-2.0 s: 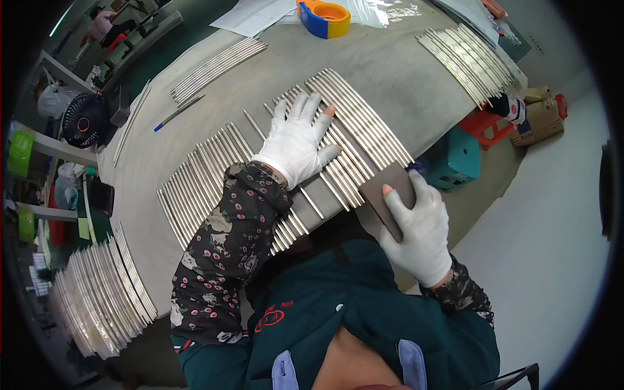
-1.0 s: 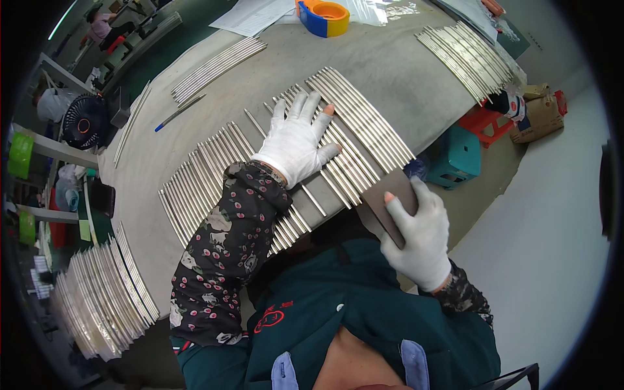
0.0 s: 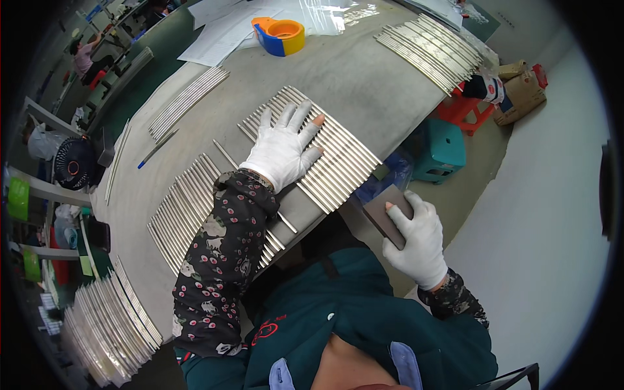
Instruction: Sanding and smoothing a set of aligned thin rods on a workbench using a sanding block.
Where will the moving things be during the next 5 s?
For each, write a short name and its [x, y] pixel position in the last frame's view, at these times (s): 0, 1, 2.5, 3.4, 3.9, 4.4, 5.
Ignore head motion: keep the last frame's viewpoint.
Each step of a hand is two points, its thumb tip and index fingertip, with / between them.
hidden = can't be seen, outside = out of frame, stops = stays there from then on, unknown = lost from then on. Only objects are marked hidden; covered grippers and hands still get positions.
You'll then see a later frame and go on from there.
brown sanding block: [390, 214] [399, 167] [414, 189] [393, 204] [365, 223] [360, 220] [370, 221]
batch of thin metal rods: [320, 151] [315, 148] [313, 148] [325, 119] [325, 119] [325, 125] [319, 133]
batch of thin metal rods: [207, 181] [207, 181] [207, 181] [207, 181] [257, 197] [269, 183] [268, 187]
left hand: [318, 151]/[317, 118] [330, 137]/[327, 107] [325, 137]/[323, 105] [247, 163]/[239, 109] [269, 171]/[263, 131] [259, 122]/[245, 99] [249, 133]/[240, 104]
right hand: [387, 241]/[390, 207] [397, 194]/[399, 158] [417, 214]/[411, 183] [398, 231]/[392, 198] [375, 251]/[361, 219] [361, 247]/[357, 214] [371, 249]/[367, 216]

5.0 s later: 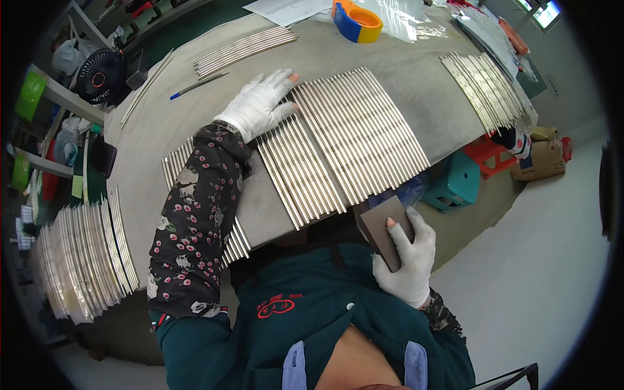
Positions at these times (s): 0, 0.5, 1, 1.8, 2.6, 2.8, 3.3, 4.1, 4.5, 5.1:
brown sanding block: [388, 230] [368, 234] [381, 230] [364, 217] [371, 230] [367, 226] [368, 231] [361, 239] [354, 241] [357, 248]
batch of thin metal rods: [297, 166] [304, 166] [310, 164] [312, 170] [311, 166] [311, 166] [313, 167] stops
left hand: [296, 108]/[295, 77] [285, 114]/[282, 84] [306, 127]/[299, 85] [316, 142]/[305, 98] unknown
right hand: [379, 257]/[389, 224] [362, 261]/[369, 227] [373, 256]/[383, 222] [360, 238]/[360, 208] [364, 258]/[370, 223] [360, 254]/[365, 219] [364, 258]/[366, 224] [357, 264]/[357, 233] [350, 268]/[350, 238] [357, 272]/[352, 242]

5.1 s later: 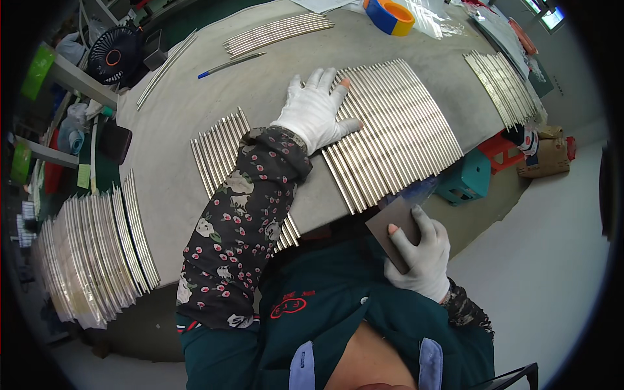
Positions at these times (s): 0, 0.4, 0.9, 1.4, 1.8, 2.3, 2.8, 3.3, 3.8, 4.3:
brown sanding block: [395, 232] [389, 221] [401, 230] [385, 222] [393, 229] [388, 231] [415, 211] [379, 234] [359, 221] [326, 245]
batch of thin metal rods: [352, 151] [351, 151] [353, 152] [354, 152] [352, 151] [355, 152] [341, 140] stops
batch of thin metal rods: [218, 151] [218, 151] [218, 151] [218, 151] [218, 151] [218, 151] [248, 196] [287, 178] [292, 167] [290, 169]
right hand: [393, 256]/[392, 226] [386, 249]/[389, 217] [398, 257]/[397, 226] [380, 241]/[382, 209] [394, 256]/[394, 226] [389, 252]/[389, 225] [408, 237]/[419, 197] [381, 258]/[381, 229] [369, 230]/[356, 236] [338, 256]/[321, 259]

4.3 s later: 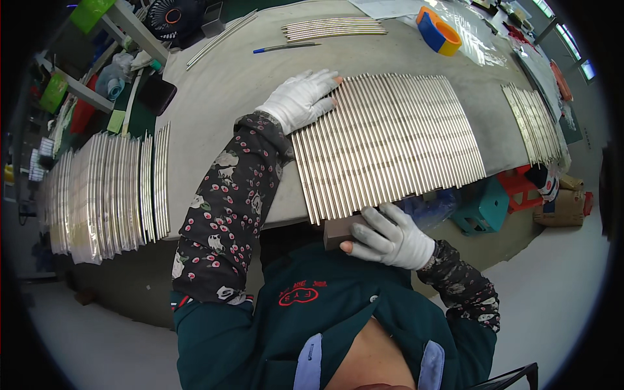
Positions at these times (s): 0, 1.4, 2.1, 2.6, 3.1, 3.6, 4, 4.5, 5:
brown sanding block: [346, 232] [415, 188] [362, 189] [376, 229] [351, 183] [348, 185] [365, 237] [348, 205] [353, 221]
left hand: [335, 103]/[338, 79] [327, 132]/[332, 88] [331, 139]/[325, 91] [335, 137]/[323, 88] stops
right hand: [354, 246]/[339, 243] [402, 222]/[420, 179] [356, 231]/[364, 186] [372, 260]/[376, 215] [352, 223]/[356, 176] [346, 225]/[349, 180] [362, 268]/[359, 221] [345, 242]/[347, 194] [349, 252]/[351, 209]

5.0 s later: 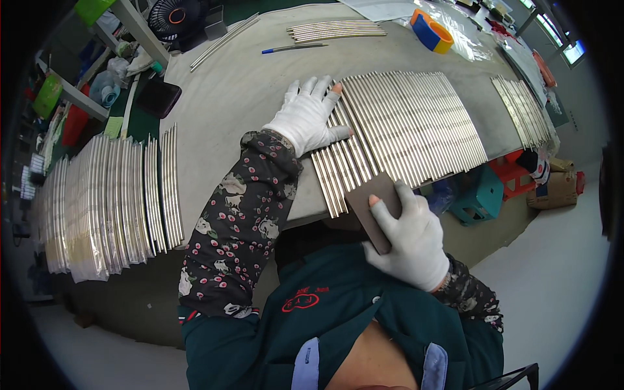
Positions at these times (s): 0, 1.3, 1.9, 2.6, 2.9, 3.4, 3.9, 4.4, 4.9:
brown sanding block: [375, 211] [387, 223] [383, 214] [361, 191] [358, 186] [362, 202] [366, 212] [374, 217] [359, 195]
left hand: [350, 133]/[334, 85] [350, 132]/[334, 85] [328, 144]/[311, 92] unknown
right hand: [373, 243]/[375, 198] [383, 253]/[383, 216] [382, 249]/[380, 208] [360, 225]/[360, 180] [362, 231]/[360, 185] [362, 235]/[360, 190] [367, 245]/[363, 199] [373, 250]/[371, 208] [364, 238]/[359, 192]

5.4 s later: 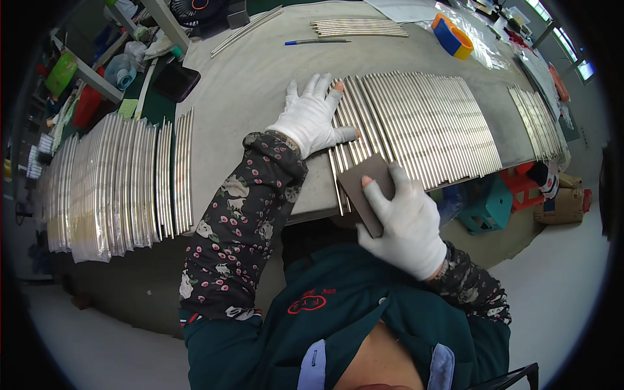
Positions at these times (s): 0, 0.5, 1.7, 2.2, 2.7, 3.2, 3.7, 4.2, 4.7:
brown sanding block: [368, 192] [374, 220] [374, 226] [366, 202] [378, 225] [364, 215] [356, 195] [385, 228] [382, 228]
left hand: [358, 138]/[333, 84] [355, 135]/[332, 83] [342, 138]/[327, 91] unknown
right hand: [368, 231]/[366, 183] [376, 249]/[373, 202] [363, 257]/[361, 207] [355, 242]/[357, 192] [369, 262]/[371, 214] [357, 250]/[353, 200] [353, 240]/[351, 190] [379, 265]/[377, 218] [380, 269]/[375, 221]

